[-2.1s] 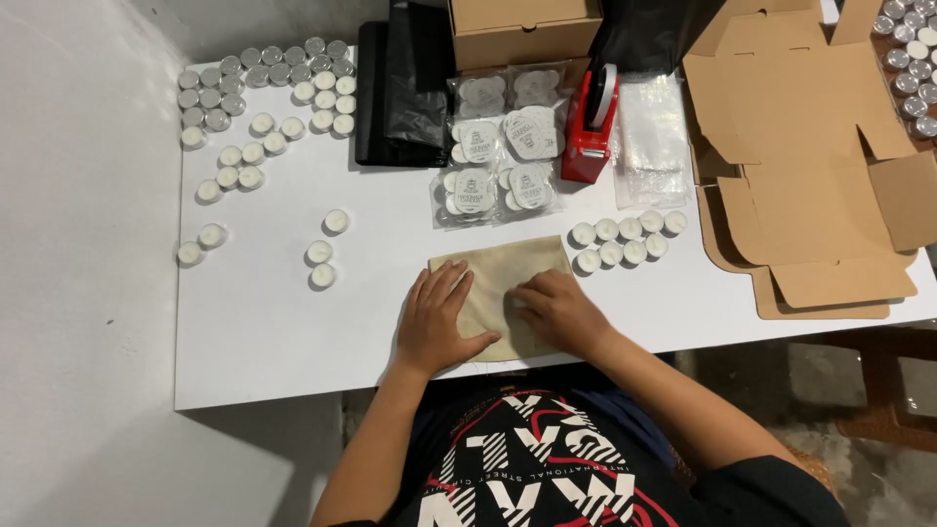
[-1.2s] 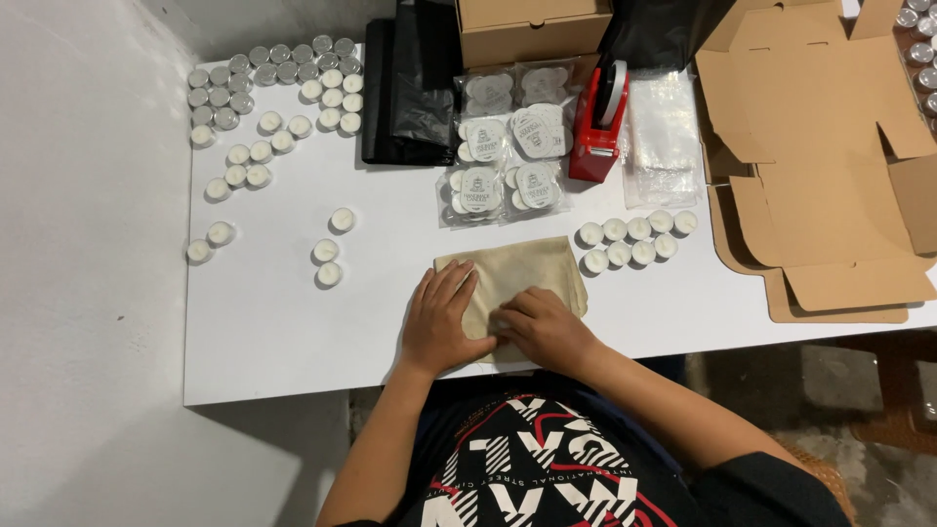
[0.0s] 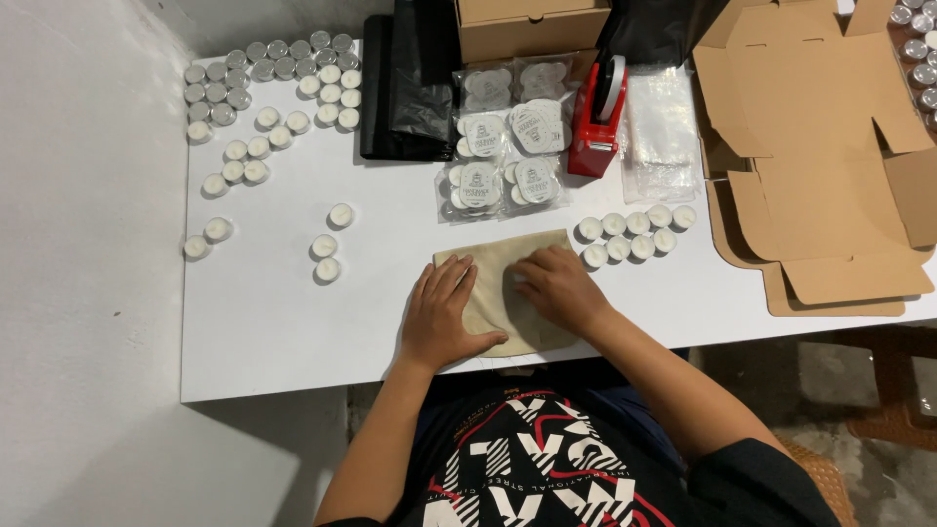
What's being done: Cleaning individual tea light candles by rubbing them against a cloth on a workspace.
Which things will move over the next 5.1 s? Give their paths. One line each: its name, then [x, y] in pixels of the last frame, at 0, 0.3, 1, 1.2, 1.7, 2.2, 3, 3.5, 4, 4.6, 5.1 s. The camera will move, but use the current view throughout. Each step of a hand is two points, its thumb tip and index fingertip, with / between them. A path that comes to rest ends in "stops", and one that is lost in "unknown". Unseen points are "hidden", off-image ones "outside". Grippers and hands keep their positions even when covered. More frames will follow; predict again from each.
white tea light candle in metal cup: [520, 277] [489, 301] [504, 276] [502, 294] [500, 281] [504, 277] [504, 299] [503, 286] stops
left hand: [509, 337]/[475, 269] [497, 337]/[475, 269] [507, 336]/[475, 269] [507, 337]/[475, 270] [510, 337]/[476, 270] [508, 337]/[494, 297] stops
right hand: [517, 284]/[513, 268] [489, 306]/[484, 292] [505, 290]/[503, 266] [498, 304]/[501, 281] [501, 291]/[498, 269] [500, 286]/[501, 266] [495, 311]/[497, 289] [498, 297]/[498, 273] stops

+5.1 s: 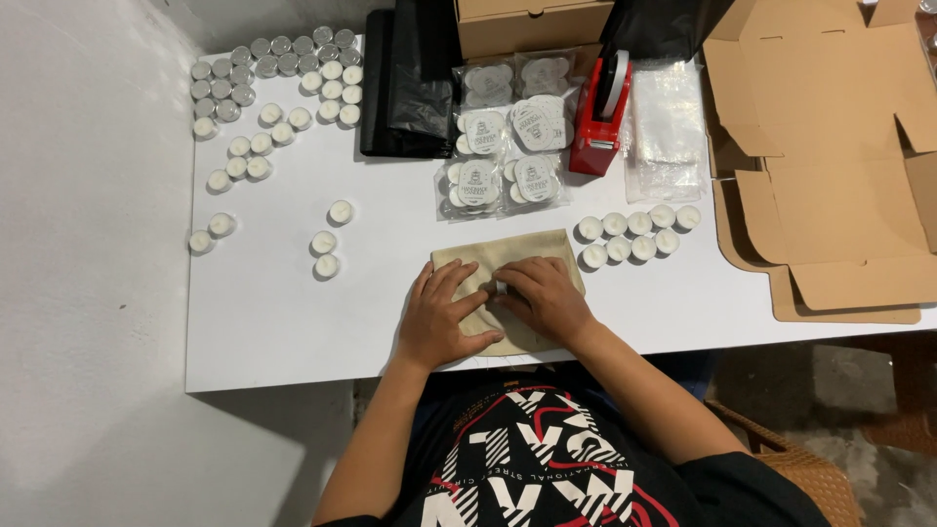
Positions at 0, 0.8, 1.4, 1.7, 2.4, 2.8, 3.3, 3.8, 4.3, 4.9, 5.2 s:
white tea light candle in metal cup: [501, 287] [500, 301] [500, 283] [504, 277] [500, 299] [499, 304] [499, 285] [500, 270] [675, 250] [693, 243] [692, 243]
right hand: [499, 296]/[494, 277] [495, 312]/[499, 292] [496, 295]/[500, 275] [500, 290]/[503, 271] [495, 311]/[497, 289] [497, 317]/[493, 296] [498, 296]/[490, 275] [501, 282]/[497, 257] [659, 258]/[683, 240] [685, 257]/[711, 237] [643, 264]/[650, 242]

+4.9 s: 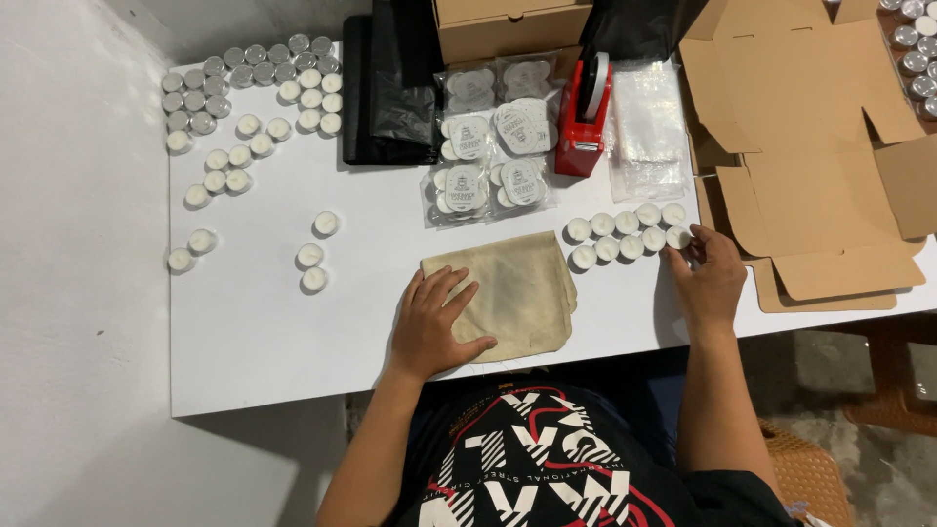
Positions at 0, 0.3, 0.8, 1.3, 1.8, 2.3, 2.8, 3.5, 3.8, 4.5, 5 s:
white tea light candle in metal cup: [313, 278] [313, 278] [315, 279] [442, 293] [485, 294] [494, 262] [490, 269] [500, 279] [484, 317] [491, 257] [475, 278]
left hand: [498, 342]/[476, 287] [497, 342]/[475, 287] [334, 277]/[319, 268] [453, 298]/[449, 283] [488, 327]/[465, 267] [502, 337]/[462, 264] [503, 339]/[467, 269] [486, 339]/[457, 253] [483, 338]/[457, 253] [486, 343]/[455, 253] [468, 287]/[458, 250]
right hand: [671, 251]/[695, 230] [631, 260]/[637, 237] [514, 304]/[509, 285] [513, 305]/[510, 284] [489, 306]/[480, 277] [496, 274]/[494, 252] [492, 284]/[487, 260] [500, 291]/[495, 267] [487, 329]/[477, 307] [493, 268]/[488, 245] [481, 285]/[476, 263]

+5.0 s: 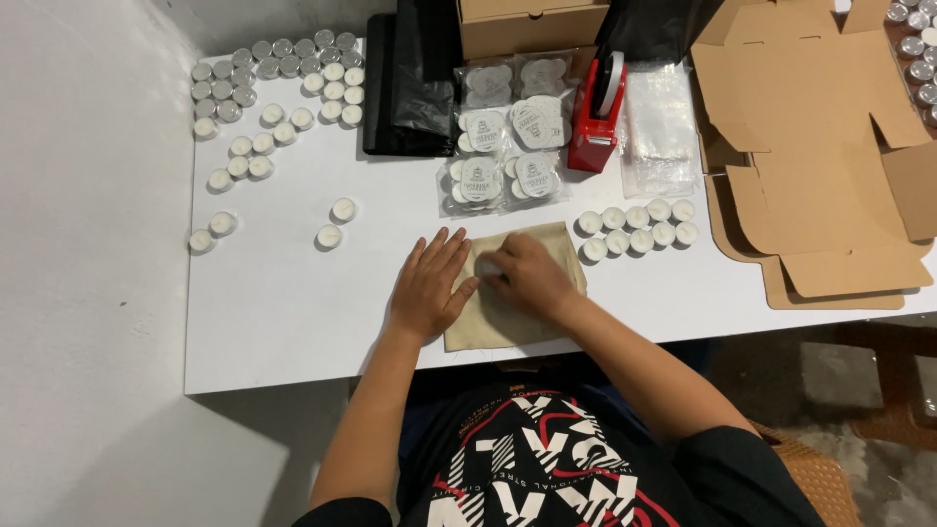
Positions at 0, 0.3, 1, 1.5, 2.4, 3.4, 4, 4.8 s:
white tea light candle in metal cup: [488, 268] [520, 274] [485, 268] [490, 288] [483, 302] [480, 291] [501, 310] [478, 282]
right hand: [491, 278]/[487, 257] [516, 286]/[515, 265] [484, 280]/[479, 260] [490, 301]/[482, 279] [483, 313]/[479, 294] [482, 302]/[475, 281] [501, 320]/[493, 301] [478, 295]/[475, 274]

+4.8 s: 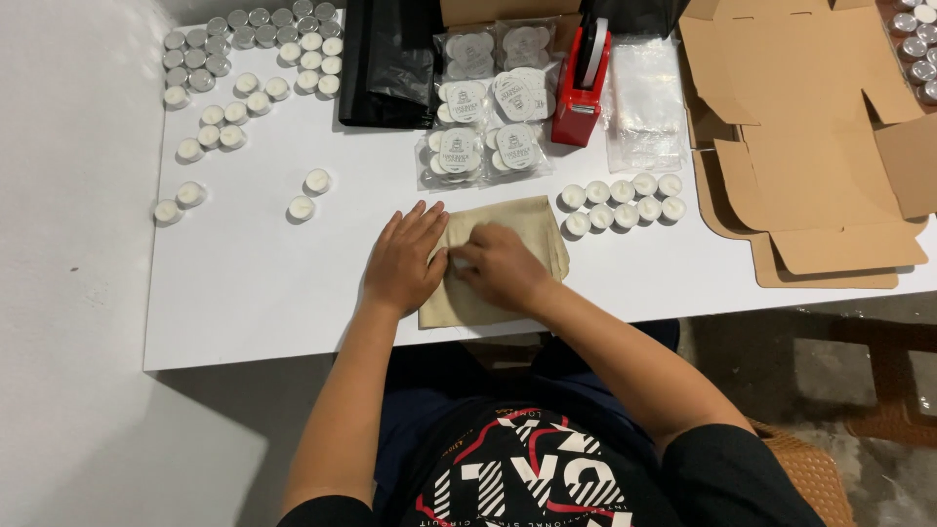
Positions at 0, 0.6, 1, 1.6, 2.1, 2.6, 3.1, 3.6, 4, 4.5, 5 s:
white tea light candle in metal cup: [460, 261] [485, 281] [472, 292] [499, 256] [480, 264] [478, 261] [478, 250] [479, 246] [475, 246] [473, 263] [475, 260]
right hand: [460, 273]/[457, 252] [486, 293]/[479, 272] [475, 303]/[468, 283] [502, 270]/[495, 248] [481, 279]/[470, 253] [473, 271]/[474, 252] [473, 263]/[473, 238] [474, 249]/[471, 234] [471, 264]/[471, 232] [470, 269]/[475, 255] [470, 273]/[471, 247]

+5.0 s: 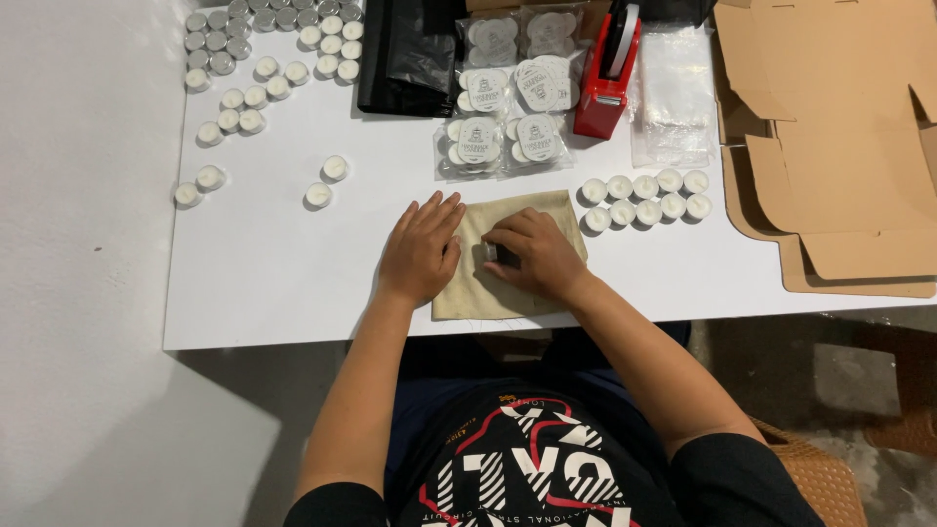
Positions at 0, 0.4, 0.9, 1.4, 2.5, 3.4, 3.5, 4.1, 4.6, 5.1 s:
right hand: [485, 265]/[487, 239] [488, 243]/[484, 234] [491, 242]/[489, 235] [483, 256]/[485, 237] [480, 271]/[486, 248] [480, 250]/[484, 230] [483, 254]/[485, 229] stops

